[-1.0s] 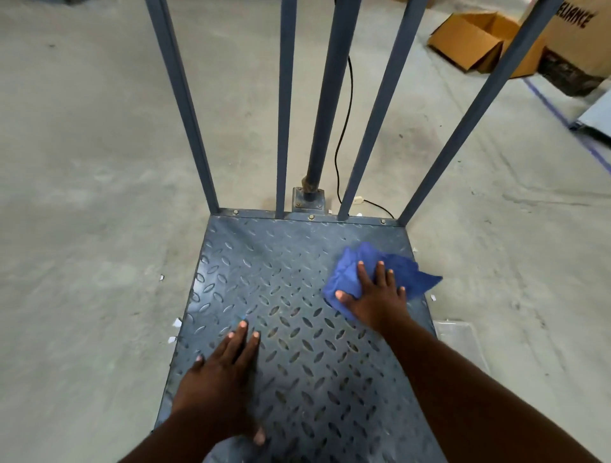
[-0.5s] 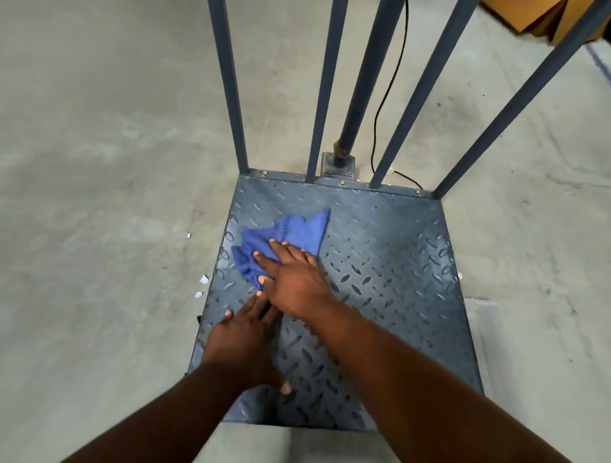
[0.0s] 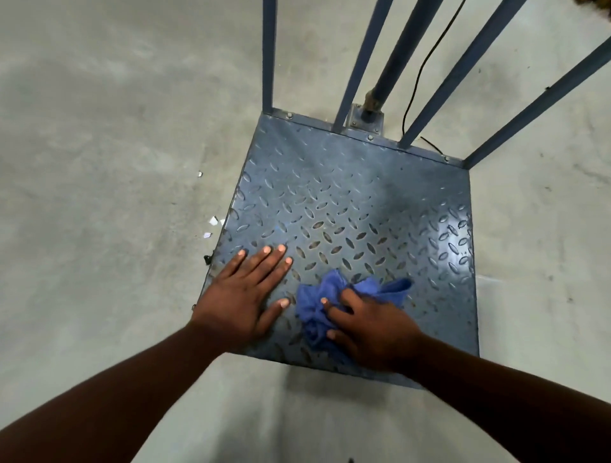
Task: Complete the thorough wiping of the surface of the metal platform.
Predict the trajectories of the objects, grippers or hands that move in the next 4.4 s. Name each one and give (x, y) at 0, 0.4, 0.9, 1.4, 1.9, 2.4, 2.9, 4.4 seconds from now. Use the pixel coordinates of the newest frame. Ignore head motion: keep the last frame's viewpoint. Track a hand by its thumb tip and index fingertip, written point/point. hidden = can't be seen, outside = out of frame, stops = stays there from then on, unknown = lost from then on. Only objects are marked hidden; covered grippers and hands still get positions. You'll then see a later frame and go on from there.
blue cleaning cloth: (342, 305) (317, 217) (303, 156) (449, 195) (365, 172) (451, 325) (348, 323) (456, 262)
left hand: (288, 298)/(287, 254) (283, 297)/(269, 248) (283, 296)/(271, 248) (282, 294)/(261, 243) stops
right hand: (332, 330)/(329, 304) (300, 232)/(302, 212) (280, 172)/(281, 151) (418, 191)/(444, 184) (339, 185)/(353, 161) (429, 351)/(434, 312) (352, 376)/(329, 340) (432, 276)/(444, 249)

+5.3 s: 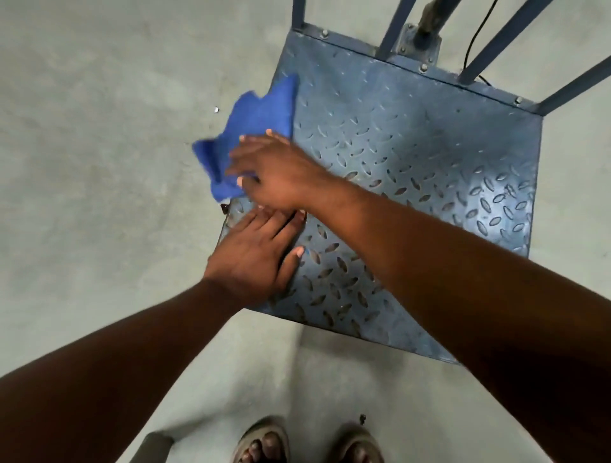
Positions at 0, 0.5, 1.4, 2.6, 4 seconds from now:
blue cleaning cloth: (248, 138) (247, 179) (308, 71) (474, 219) (420, 182)
left hand: (299, 245)/(296, 214) (295, 247)/(293, 229) (297, 247)/(289, 197) (301, 245)/(294, 198) (322, 270)/(304, 199)
right hand: (247, 178)/(233, 173) (231, 221)/(239, 231) (286, 97)/(281, 72) (434, 245)/(436, 215) (387, 206)/(392, 172)

